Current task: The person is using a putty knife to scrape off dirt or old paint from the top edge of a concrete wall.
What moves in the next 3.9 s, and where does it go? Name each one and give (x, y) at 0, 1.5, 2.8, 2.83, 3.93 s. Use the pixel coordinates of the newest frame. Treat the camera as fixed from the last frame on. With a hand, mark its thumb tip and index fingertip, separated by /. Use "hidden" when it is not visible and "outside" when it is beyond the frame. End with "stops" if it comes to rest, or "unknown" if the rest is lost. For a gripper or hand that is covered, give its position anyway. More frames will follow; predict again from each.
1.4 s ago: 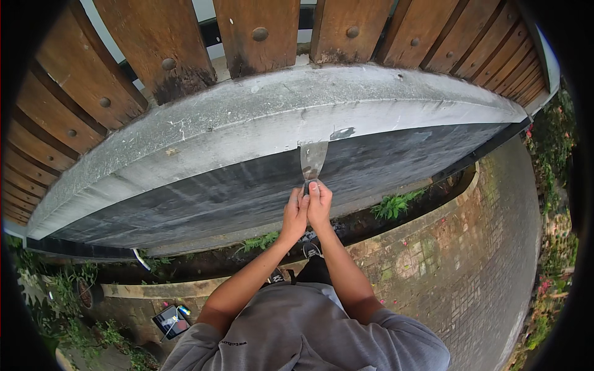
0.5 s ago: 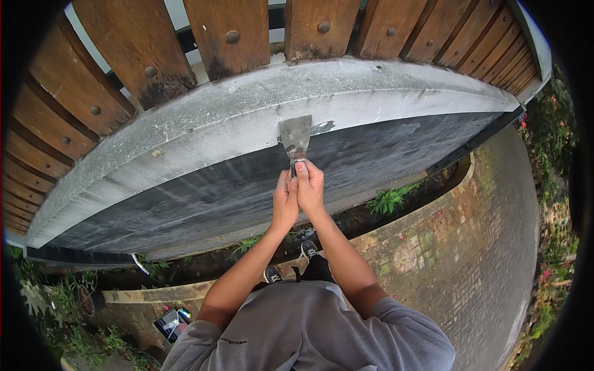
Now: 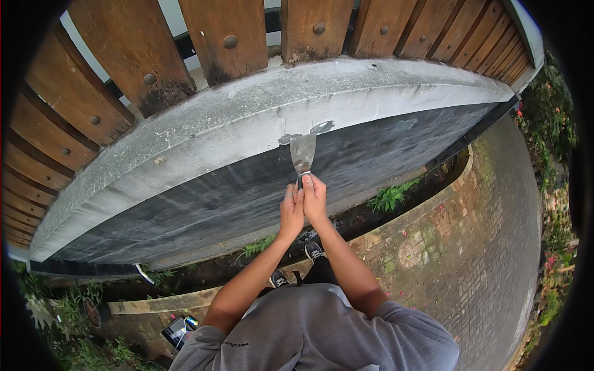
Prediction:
metal putty knife with black handle: (303, 168) (319, 163) stops
left hand: (303, 185)/(302, 185) (320, 183)/(319, 183) (318, 147)/(342, 167) (318, 148)/(342, 167) (315, 158)/(338, 160)
right hand: (305, 173)/(301, 181) (322, 168)/(322, 177) (324, 170)/(320, 165) (324, 171)/(320, 165) (327, 174)/(326, 175)

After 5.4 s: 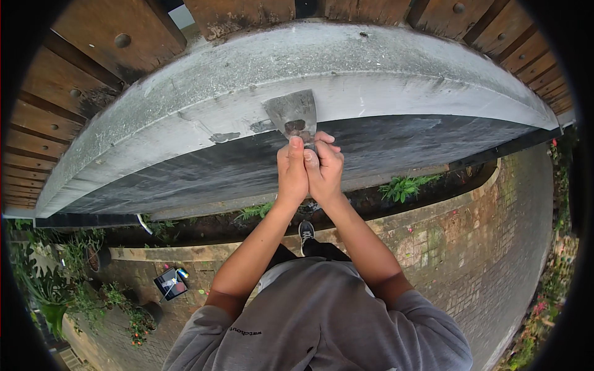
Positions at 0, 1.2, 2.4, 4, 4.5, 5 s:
metal putty knife with black handle: (299, 133) (294, 171) (361, 197) (321, 158) (251, 179) (225, 183)
left hand: (293, 139)/(328, 146) (290, 182)/(312, 173) (275, 133)/(278, 136) (253, 262)/(273, 264) (211, 261)/(221, 261) (212, 260)/(228, 258)
right hand: (305, 176)/(310, 180) (302, 187)/(299, 184) (362, 210)/(359, 219) (323, 169)/(335, 181) (254, 193)/(257, 198) (224, 212)/(241, 174)

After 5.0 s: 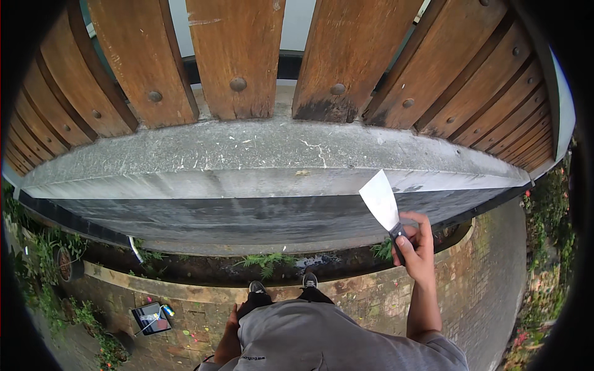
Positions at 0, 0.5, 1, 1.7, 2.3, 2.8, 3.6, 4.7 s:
metal putty knife with black handle: (392, 221) (400, 160) (368, 145) (335, 153) (277, 140) (128, 168) (78, 204) (78, 156)
left hand: (232, 301)/(246, 301) (224, 281)/(226, 285) (238, 293)/(239, 294) (242, 290)/(241, 293) (239, 291)/(239, 295) (246, 283)/(251, 286) (226, 290)/(230, 292) (212, 291)/(218, 292)
right hand: (395, 240)/(403, 216) (426, 172)/(413, 152) (397, 157)/(379, 144) (362, 158)/(342, 147) (307, 145)/(289, 130) (142, 168)/(140, 147) (85, 205)/(82, 184) (78, 155)/(89, 141)

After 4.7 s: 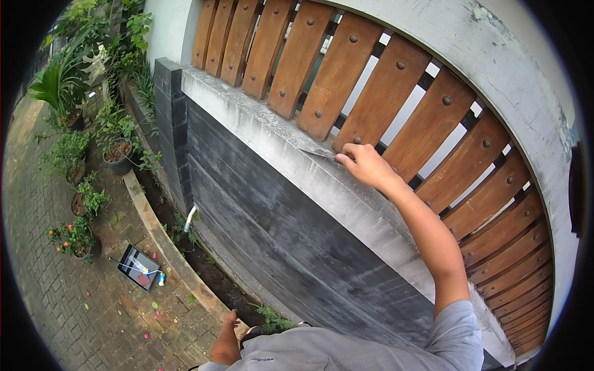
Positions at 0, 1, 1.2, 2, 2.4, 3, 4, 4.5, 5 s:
metal putty knife with black handle: (330, 155) (206, 180) (268, 148) (282, 125) (288, 114) (273, 128) (304, 134) (270, 118) (263, 118)
left hand: (236, 309)/(238, 313) (222, 292)/(221, 294) (208, 300)/(214, 301) (220, 271)/(221, 275) (199, 260)/(202, 266) (194, 252)/(193, 254) (213, 228)/(217, 236) (201, 236)/(204, 242) (200, 240)/(203, 246)
right hand: (339, 158)/(347, 159) (213, 182)/(223, 174) (280, 155)/(283, 139) (296, 131)/(294, 123) (297, 119)/(301, 116) (268, 148)/(279, 137) (317, 138)/(321, 133) (282, 126)/(284, 118) (275, 125)/(276, 118)

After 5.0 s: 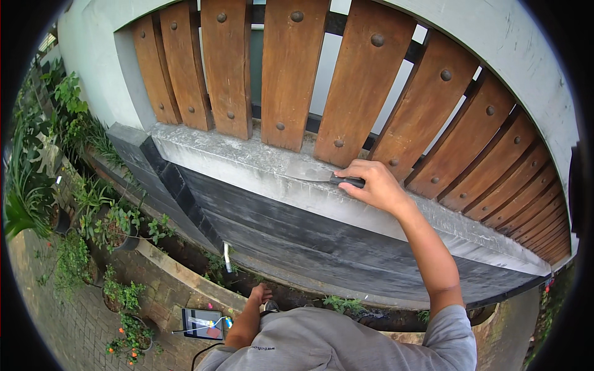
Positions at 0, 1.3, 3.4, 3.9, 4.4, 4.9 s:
metal putty knife with black handle: (325, 179) (222, 161) (156, 144) (163, 127) (195, 127) (285, 223)
left hand: (265, 284)/(268, 286) (265, 282)/(267, 284) (249, 305)/(252, 306) (251, 321)/(255, 323) (248, 317)/(251, 320) (279, 256)/(290, 253)
right hand: (345, 186)/(341, 175) (240, 164)/(238, 153) (166, 138)/(167, 129) (172, 123)/(177, 116) (204, 127)/(202, 117) (297, 232)/(296, 229)

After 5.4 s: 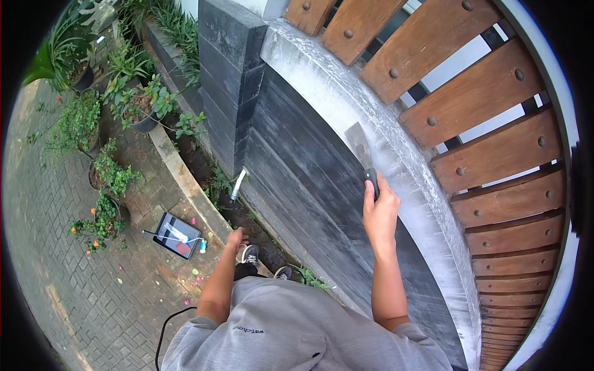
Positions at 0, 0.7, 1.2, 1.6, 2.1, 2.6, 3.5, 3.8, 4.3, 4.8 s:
metal putty knife with black handle: (366, 162) (385, 202) (382, 195) (359, 167) (378, 200) (331, 122) (336, 134) (295, 78) (322, 114) (343, 137)
left hand: (244, 228)/(245, 230) (238, 231)/(241, 232) (243, 230)/(246, 232) (251, 228)/(254, 231) (282, 224)/(290, 229) (269, 221)/(277, 224) (255, 213)/(264, 215) (247, 213)/(256, 213) (226, 215)/(232, 212) (222, 220)/(229, 217)
right hand: (372, 183)/(378, 172) (390, 221)/(397, 209) (387, 215)/(395, 204) (363, 185)/(371, 176) (382, 220)/(390, 210) (338, 144)/(346, 136) (342, 152)/(350, 143) (302, 98)/(310, 97) (329, 130)/(335, 128) (349, 151)/(355, 140)

